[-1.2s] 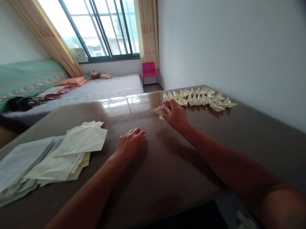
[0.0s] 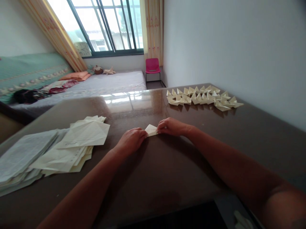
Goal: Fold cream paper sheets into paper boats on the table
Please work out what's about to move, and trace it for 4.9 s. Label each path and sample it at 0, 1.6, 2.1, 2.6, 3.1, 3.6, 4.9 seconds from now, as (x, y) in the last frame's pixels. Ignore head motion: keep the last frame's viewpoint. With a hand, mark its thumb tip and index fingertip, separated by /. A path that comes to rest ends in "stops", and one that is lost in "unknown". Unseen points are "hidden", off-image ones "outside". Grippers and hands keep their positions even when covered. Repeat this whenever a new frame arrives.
left hand: (146, 135)/(147, 138) (147, 139)/(149, 139) (144, 137)/(145, 139) (155, 134)/(156, 132) (154, 136)/(157, 134) (154, 134)/(158, 128) (153, 134)/(157, 124)
right hand: (159, 132)/(158, 134) (166, 140)/(165, 139) (165, 126)/(164, 124) (164, 134)/(161, 128) (166, 134)/(163, 131) (164, 134)/(162, 132) (160, 132)/(159, 130)

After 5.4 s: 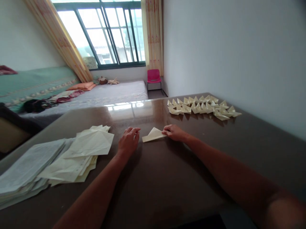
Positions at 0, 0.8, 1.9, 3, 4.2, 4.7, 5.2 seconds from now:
folded cream paper sheet: (154, 134) (158, 140) (156, 141) (156, 144) (161, 141) (159, 138) (152, 133)
left hand: (140, 133)/(141, 130) (153, 144)/(155, 146) (148, 138)/(148, 144) (147, 144)/(152, 143) (151, 139)/(152, 138) (148, 137)/(147, 142) (143, 133)/(141, 139)
right hand: (163, 133)/(164, 136) (158, 140)/(156, 133) (156, 138)/(155, 136) (153, 141)/(154, 141) (155, 136)/(155, 135) (156, 136)/(156, 130) (161, 125)/(162, 127)

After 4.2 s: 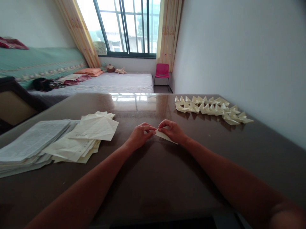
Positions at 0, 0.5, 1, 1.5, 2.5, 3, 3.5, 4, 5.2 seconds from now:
folded cream paper sheet: (164, 135) (163, 133) (157, 126) (157, 125) (157, 128) (158, 130) (158, 134) (158, 136) (159, 137)
left hand: (156, 132)/(156, 131) (153, 130)/(151, 135) (148, 125)/(145, 131) (149, 124)/(146, 130) (156, 128)/(157, 123) (158, 131)/(160, 121) (153, 132)/(156, 124) (151, 137)/(154, 136) (157, 140)/(161, 132)
right hand: (160, 130)/(160, 129) (161, 130)/(161, 125) (168, 120)/(168, 122) (163, 128)/(164, 131) (159, 130)/(157, 122) (160, 132)/(155, 123) (161, 132)/(157, 125) (165, 135)/(161, 133) (164, 137)/(163, 137)

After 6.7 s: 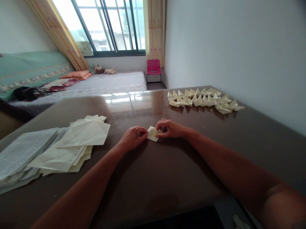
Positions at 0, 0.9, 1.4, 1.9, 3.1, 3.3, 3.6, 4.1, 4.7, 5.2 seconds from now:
folded cream paper sheet: (153, 134) (153, 134) (154, 134) (153, 134) (150, 139) (151, 137) (150, 126) (154, 132) stops
left hand: (147, 134)/(148, 136) (148, 131)/(149, 127) (147, 138)/(152, 134) (144, 139)/(148, 139) (151, 139)/(151, 134) (151, 136)/(150, 134) (150, 131)/(147, 130) (148, 136)/(151, 136) (149, 130)/(151, 128) (149, 129)/(151, 127)
right hand: (158, 135)/(158, 133) (156, 130)/(155, 129) (161, 135)/(157, 134) (160, 135)/(160, 136) (152, 135)/(151, 135) (152, 133)/(149, 126) (151, 133)/(153, 125) (160, 134)/(157, 132) (159, 132)/(160, 134) (158, 131)/(157, 126)

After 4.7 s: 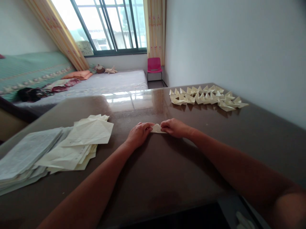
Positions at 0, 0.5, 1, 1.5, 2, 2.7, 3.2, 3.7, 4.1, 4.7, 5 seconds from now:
folded cream paper sheet: (157, 129) (157, 129) (157, 129) (158, 129) (155, 128) (151, 124) (154, 126) (154, 128) (154, 132) stops
left hand: (152, 128)/(154, 127) (152, 128)/(153, 125) (153, 133)/(157, 131) (147, 137)/(153, 133) (148, 132)/(152, 131) (154, 128)/(152, 124) (154, 129)/(156, 123) (154, 130)/(156, 125) (151, 131)/(151, 127) (149, 136)/(151, 137) (151, 134)/(151, 135)
right hand: (162, 130)/(163, 132) (161, 129)/(160, 124) (161, 132)/(158, 130) (167, 139)/(167, 142) (158, 131)/(155, 125) (153, 129)/(149, 122) (156, 129)/(154, 124) (155, 129)/(154, 126) (157, 130)/(155, 128) (161, 136)/(157, 136) (156, 135)/(155, 134)

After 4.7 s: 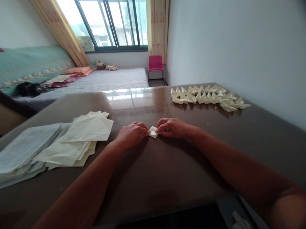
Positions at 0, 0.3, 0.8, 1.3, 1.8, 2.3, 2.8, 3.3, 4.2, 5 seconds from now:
folded cream paper sheet: (153, 132) (153, 133) (153, 131) (151, 133) (148, 124) (149, 126) (151, 128) (154, 131) (150, 125) (150, 123)
left hand: (149, 134)/(151, 135) (151, 133)/(151, 134) (150, 140)/(154, 139) (151, 137)/(153, 137) (148, 127)/(151, 126) (148, 123)/(148, 123) (150, 127)/(151, 123) (150, 129)/(153, 121) (151, 125)/(149, 128) (147, 119)/(147, 123)
right hand: (161, 134)/(157, 135) (156, 133)/(156, 132) (160, 138)/(153, 137) (154, 136)/(152, 134) (149, 127)/(147, 123) (150, 124)/(146, 120) (151, 129)/(148, 119) (151, 128)/(149, 117) (149, 119)/(152, 123) (149, 118)/(150, 121)

